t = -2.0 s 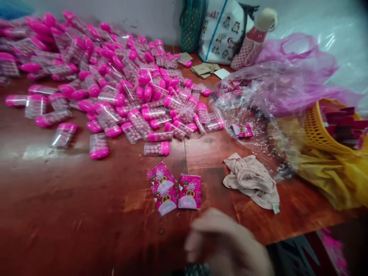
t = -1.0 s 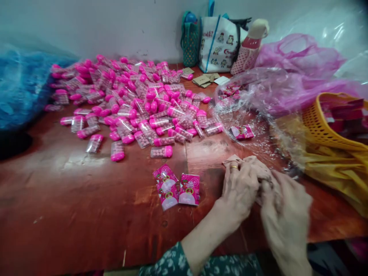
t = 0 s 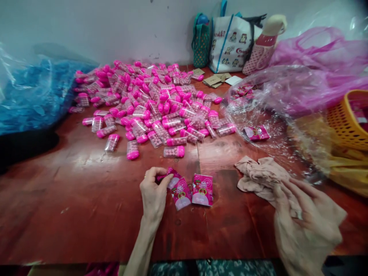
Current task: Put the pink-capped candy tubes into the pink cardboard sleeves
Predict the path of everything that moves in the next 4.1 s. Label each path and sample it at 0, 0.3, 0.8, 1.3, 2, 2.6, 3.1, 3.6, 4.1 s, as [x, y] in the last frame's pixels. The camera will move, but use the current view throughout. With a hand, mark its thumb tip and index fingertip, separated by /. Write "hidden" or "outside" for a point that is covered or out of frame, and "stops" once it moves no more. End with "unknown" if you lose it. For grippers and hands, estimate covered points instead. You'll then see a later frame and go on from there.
pink printed sleeve: [168, 177] [180, 186] [179, 193] [180, 201] [184, 199] [174, 195] [171, 193] [146, 194] [142, 195]
pink-capped candy tube: [174, 152] [174, 152] [174, 152] [174, 152] [174, 152] [174, 152] [174, 152] [174, 152] [174, 163]
left hand: [172, 173]/[168, 175] [181, 186]/[170, 168] [177, 187]/[177, 189] [176, 187]/[180, 191] [176, 193]/[174, 195] [166, 192]/[157, 186] [159, 199]/[164, 187] [136, 186]/[141, 186] [124, 185]/[132, 186]
right hand: [278, 190]/[281, 178] [194, 196]/[194, 183] [177, 199]/[180, 199] [183, 193]/[190, 214] [186, 188]/[183, 200] [178, 193]/[173, 197] [178, 189]/[172, 185] [170, 165]/[170, 152] [165, 166]/[170, 168]

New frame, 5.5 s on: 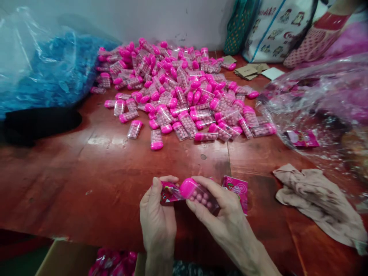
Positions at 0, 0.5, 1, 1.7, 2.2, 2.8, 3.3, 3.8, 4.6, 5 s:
pink printed sleeve: [171, 192] [186, 193] [182, 191] [185, 189] [188, 190] [189, 188] [188, 185] [189, 184] [197, 172] [197, 174]
pink-capped candy tube: [199, 195] [209, 195] [212, 202] [210, 199] [212, 199] [215, 197] [214, 196] [214, 196] [221, 199] [222, 198]
left hand: [158, 176]/[171, 180] [177, 176]/[188, 177] [170, 175]/[186, 173] [173, 174]/[190, 172] [176, 174]/[194, 171] [180, 175]/[197, 172] [183, 175]/[196, 177] [192, 183]/[192, 176] [201, 176]/[212, 174] [206, 182]/[209, 178]
right hand: [191, 201]/[188, 182] [207, 195]/[200, 175] [201, 206]/[196, 190] [202, 201]/[196, 185] [205, 208]/[198, 183] [209, 203]/[202, 179] [207, 204]/[198, 182] [205, 200]/[198, 185] [214, 203]/[213, 206] [216, 204]/[214, 207]

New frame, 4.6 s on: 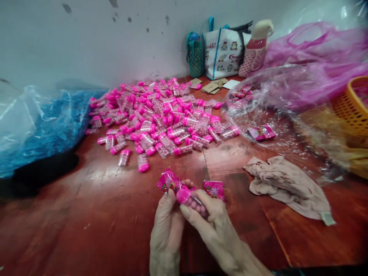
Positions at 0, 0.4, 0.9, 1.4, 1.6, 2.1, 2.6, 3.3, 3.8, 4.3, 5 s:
pink printed sleeve: [170, 184] [167, 186] [168, 182] [165, 186] [163, 187] [171, 185] [176, 185] [174, 184] [177, 184] [176, 183] [172, 186]
pink-capped candy tube: [193, 202] [193, 201] [191, 200] [188, 203] [185, 201] [189, 198] [186, 205] [184, 203] stops
left hand: [175, 187]/[182, 183] [174, 191]/[179, 186] [177, 190]/[183, 182] [178, 197]/[178, 188] [173, 198]/[179, 188] [184, 196]/[182, 192] [184, 197]/[188, 193] [178, 196]/[183, 196] [184, 195]/[188, 192] [180, 198]/[182, 198] [182, 199]/[177, 198]
right hand: [183, 207]/[185, 210] [185, 207]/[185, 210] [181, 204]/[181, 209] [178, 210]/[179, 211] [177, 210]/[180, 216] [181, 200]/[185, 214] [188, 199]/[185, 215] [186, 194]/[187, 214] [188, 198]/[183, 210] [189, 196]/[187, 214] [184, 201]/[185, 214]

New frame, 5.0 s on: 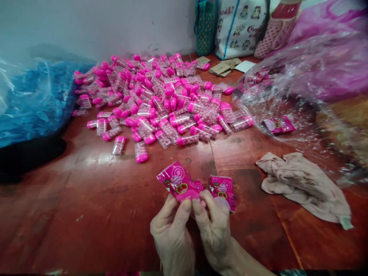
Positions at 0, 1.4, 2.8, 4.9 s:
pink printed sleeve: [178, 183] [174, 189] [173, 180] [174, 202]
pink-capped candy tube: [191, 203] [186, 208] [185, 199] [179, 209]
left hand: [191, 200]/[184, 198] [180, 199]/[192, 191] [178, 191]/[185, 184] [168, 202]/[158, 189]
right hand: [191, 202]/[192, 215] [188, 203]/[183, 214] [179, 205]/[179, 215] [182, 220]/[179, 207]

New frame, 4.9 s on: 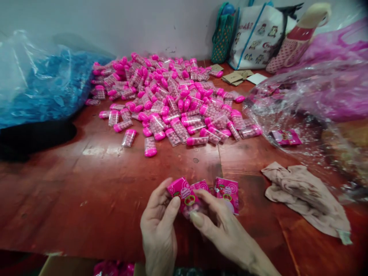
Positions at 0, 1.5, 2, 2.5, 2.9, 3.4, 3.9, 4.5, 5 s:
beige cloth: [305, 196] [305, 196] [302, 192] [299, 189] [294, 188] [305, 195] stops
pink printed sleeve: [201, 191] [201, 191] [201, 191] [201, 191] [201, 191] [201, 200] [222, 197] [250, 187] [245, 190]
pink printed sleeve: hidden hidden hidden hidden hidden hidden [213, 211] [205, 194] [205, 194]
right hand: [192, 214]/[187, 201] [267, 190]/[269, 175] unknown

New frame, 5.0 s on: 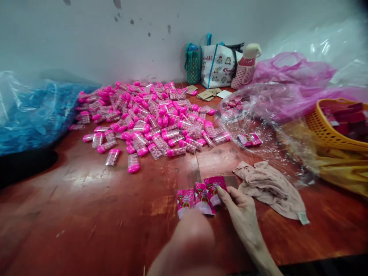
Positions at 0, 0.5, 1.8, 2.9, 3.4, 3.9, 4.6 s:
pink printed sleeve: [217, 190] [213, 193] [187, 209] [175, 214] [172, 212] [94, 155] [146, 154]
bunch of pink-capped candy tubes: [194, 143] [194, 143] [194, 143] [194, 143] [194, 143] [194, 143] [179, 174]

